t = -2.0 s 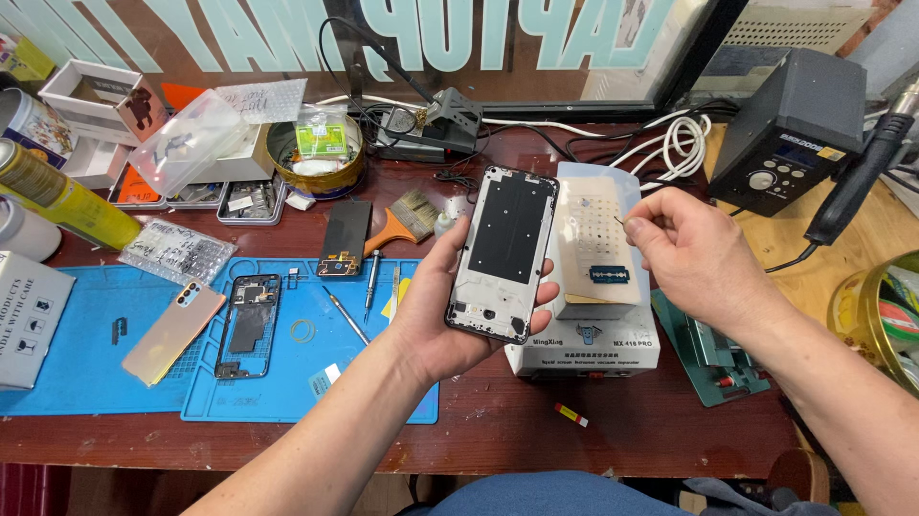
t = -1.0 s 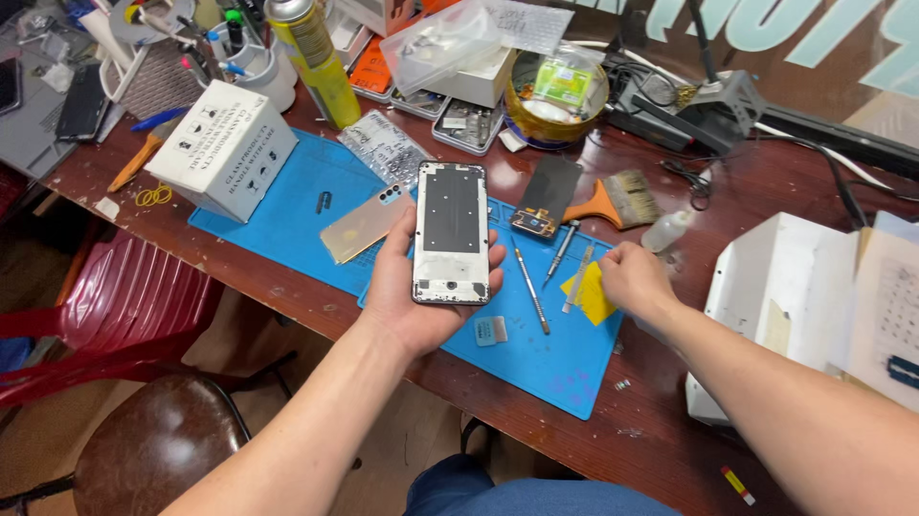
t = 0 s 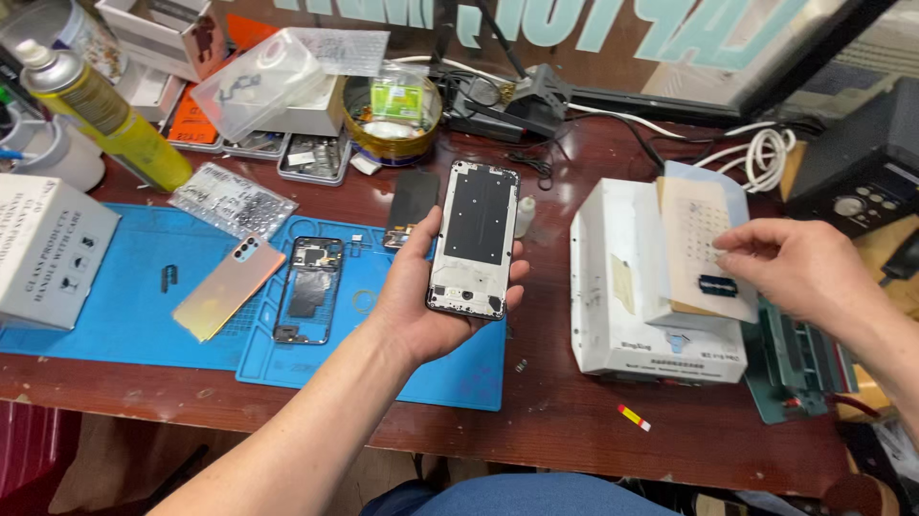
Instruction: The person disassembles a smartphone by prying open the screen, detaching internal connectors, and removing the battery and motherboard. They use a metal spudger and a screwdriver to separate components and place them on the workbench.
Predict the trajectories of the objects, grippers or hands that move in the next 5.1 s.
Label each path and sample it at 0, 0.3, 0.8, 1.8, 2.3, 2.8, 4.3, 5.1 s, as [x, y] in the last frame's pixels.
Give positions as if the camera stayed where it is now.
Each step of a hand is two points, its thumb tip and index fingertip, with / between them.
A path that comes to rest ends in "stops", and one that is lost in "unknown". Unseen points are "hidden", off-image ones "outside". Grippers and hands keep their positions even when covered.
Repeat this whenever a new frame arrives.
silver and black phone midframe: [474, 239] [542, 249] [570, 254] [326, 253] [253, 254] [215, 268] [78, 133] [98, 140]
black display panel with orange flex cable: [411, 209] [411, 209] [411, 209] [411, 209] [411, 209] [411, 209] [186, 109] [210, 123]
dark double-edge razor blade: [718, 285] [725, 288] [659, 266] [567, 305] [532, 320] stops
left hand: [435, 209]/[501, 221] [506, 215]/[569, 232] [520, 220]/[602, 234] [268, 231]/[350, 226] [195, 223]/[280, 224] [144, 245]/[235, 234] [37, 103]/[102, 100] [57, 111]/[122, 106]
right hand: [717, 263]/[716, 246] [730, 301]/[734, 276] [671, 278]/[665, 263] [497, 296]/[502, 297] [476, 283]/[481, 290] [431, 224]/[431, 238] [265, 188]/[279, 178] [282, 201]/[291, 197]

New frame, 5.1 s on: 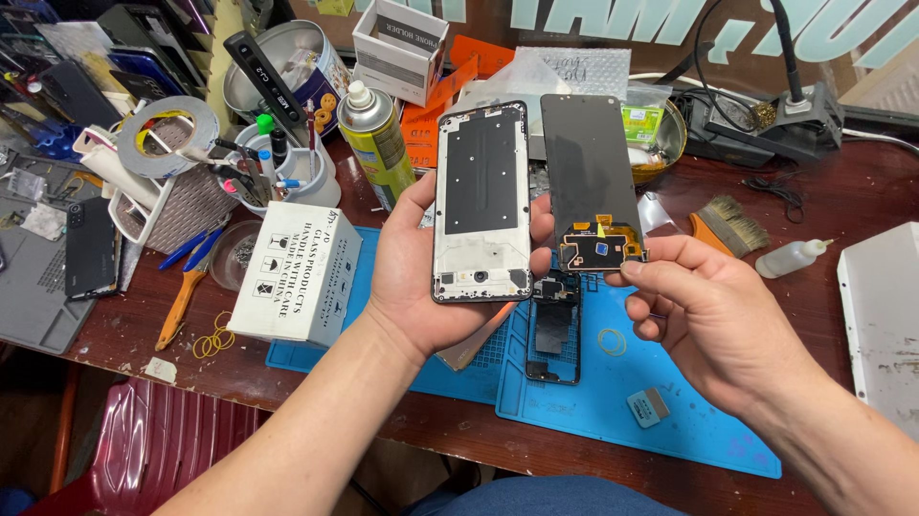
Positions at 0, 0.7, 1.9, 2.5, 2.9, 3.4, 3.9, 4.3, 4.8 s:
silver and black phone midframe: [482, 202] [489, 210] [499, 229] [514, 229] [516, 221] [521, 221] [512, 214] [499, 209] [488, 217]
black display panel with orange flex cable: [592, 183] [599, 189] [591, 206] [595, 198] [597, 195] [600, 198] [588, 191] [581, 183] [568, 189]
left hand: [441, 170]/[524, 169] [450, 174]/[527, 180] [458, 186]/[532, 194] [477, 179]/[556, 198] [480, 169]/[560, 189] [487, 164]/[567, 189] [476, 163]/[553, 182] [465, 161]/[537, 175] [455, 171]/[523, 182]
right hand: [636, 266]/[631, 258] [648, 267]/[642, 257] [638, 273]/[630, 260] [601, 278]/[596, 244] [609, 266]/[600, 252] [607, 261]/[602, 257] [627, 247]/[615, 249] [645, 233]/[634, 233] [654, 203]/[655, 201]

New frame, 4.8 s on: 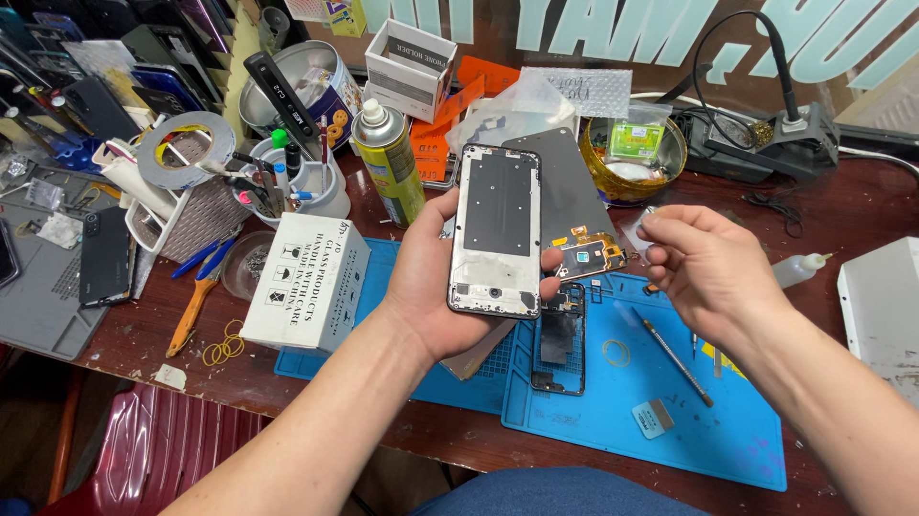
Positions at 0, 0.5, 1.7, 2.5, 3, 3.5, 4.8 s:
silver and black phone midframe: [495, 231] [491, 237] [498, 230] [490, 232] [478, 232] [488, 239] [452, 253]
black display panel with orange flex cable: [573, 205] [565, 208] [571, 199] [569, 201] [553, 196] [558, 206] [647, 240]
left hand: [464, 187]/[530, 199] [456, 196]/[521, 204] [463, 184]/[539, 203] [455, 187]/[528, 203] [442, 192]/[510, 204] [452, 194]/[526, 212] [416, 219]/[479, 223]
right hand: [655, 219]/[657, 217] [655, 215]/[644, 205] [587, 262]/[577, 237] [584, 261]/[567, 237] [593, 268]/[569, 230] [582, 265]/[574, 208] [684, 240]/[669, 237]

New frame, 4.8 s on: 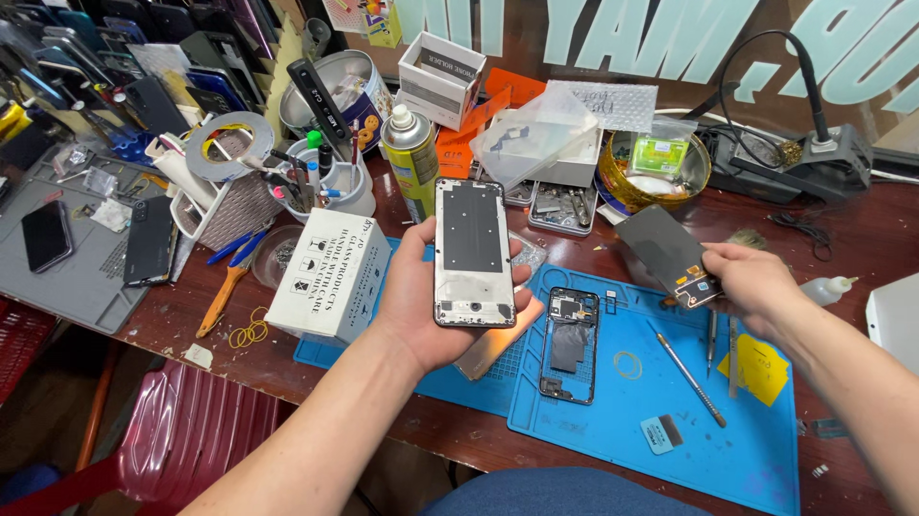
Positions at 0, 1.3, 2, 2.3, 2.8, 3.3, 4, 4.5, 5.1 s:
silver and black phone midframe: [472, 254] [502, 310] [557, 258] [518, 251] [303, 213] [205, 194] [320, 138] [601, 203] [741, 198]
black display panel with orange flex cable: [668, 255] [640, 278] stops
black electric rotary tool with metal shaft: [322, 112] [322, 112] [322, 112] [322, 112] [322, 112] [321, 89] outside [782, 354] outside
left hand: [440, 219]/[501, 226] [480, 265]/[532, 289] [521, 203]/[601, 233] [482, 204]/[559, 224] [258, 175]/[323, 173] [168, 163]/[218, 159] [285, 92]/[347, 102] [557, 146]/[648, 177] [673, 154]/[795, 176]
right hand: [707, 256]/[691, 253] [594, 294]/[588, 304] [610, 223]/[605, 224] [565, 212]/[560, 214] [333, 82]/[343, 87] [283, 98]/[295, 38] outside [817, 305]/[748, 324] [867, 468]/[794, 390]

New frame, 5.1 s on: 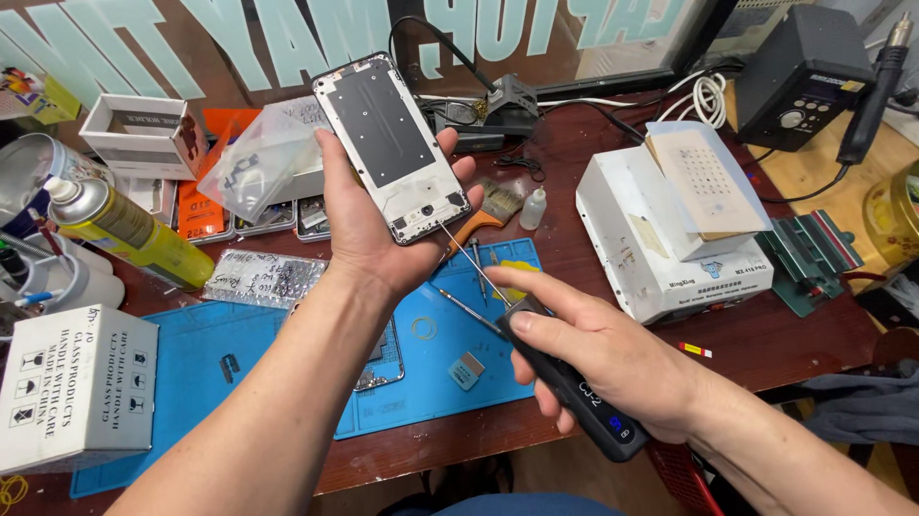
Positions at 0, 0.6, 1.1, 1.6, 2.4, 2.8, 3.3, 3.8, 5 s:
silver and black phone midframe: [392, 148] [327, 134] [336, 139] [344, 144] [406, 136] [471, 141] [484, 140] [480, 128] [486, 148]
black electric rotary tool with metal shaft: [572, 378] [529, 357] [516, 347] [525, 351] [571, 342] [657, 311] [703, 301] [701, 287] [692, 313]
left hand: [312, 131]/[424, 116] [245, 125]/[362, 101] [257, 127]/[362, 104] [271, 133]/[371, 110] [337, 117]/[434, 107] [406, 128]/[497, 112] [426, 132]/[502, 102] [420, 120]/[498, 97] [427, 137]/[507, 121]
right hand: [516, 318]/[488, 282] [449, 288]/[427, 256] [432, 293]/[406, 256] [439, 293]/[412, 260] [493, 283]/[465, 253] [611, 272]/[553, 243] [671, 261]/[606, 234] [662, 242]/[605, 216] [642, 267]/[598, 242]

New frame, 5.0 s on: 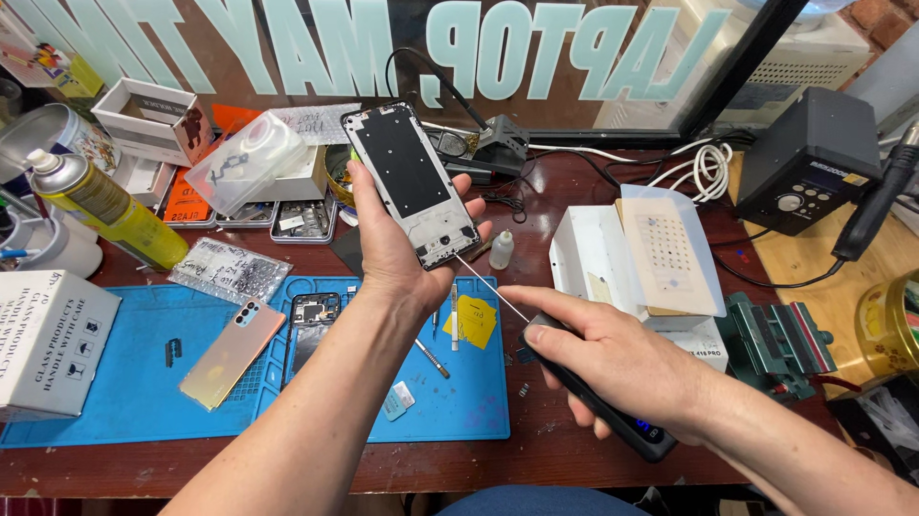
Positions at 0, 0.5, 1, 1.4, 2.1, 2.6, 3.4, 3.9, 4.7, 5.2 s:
silver and black phone midframe: [411, 185] [412, 182] [414, 182] [413, 186] [426, 195] [433, 212] [437, 230] [441, 239] [439, 250] [451, 223]
black electric rotary tool with metal shaft: [597, 387] [594, 391] [583, 399] [614, 367] [613, 367] [612, 365] [623, 355] [623, 340] [635, 329] [618, 380]
left hand: [346, 165]/[440, 161] [346, 161]/[445, 159] [351, 165]/[446, 162] [354, 156]/[441, 165] [374, 154]/[455, 179] [407, 153]/[467, 199] [416, 168]/[473, 218] [418, 178]/[482, 224] [423, 187]/[480, 244] [430, 165]/[487, 213]
right hand: [524, 331]/[504, 296] [523, 340]/[495, 298] [515, 348]/[483, 308] [542, 318]/[520, 281] [537, 325]/[512, 288] [538, 339]/[508, 297] [545, 323]/[516, 277] [555, 304]/[534, 261] [568, 296]/[544, 249] [550, 348]/[520, 297]

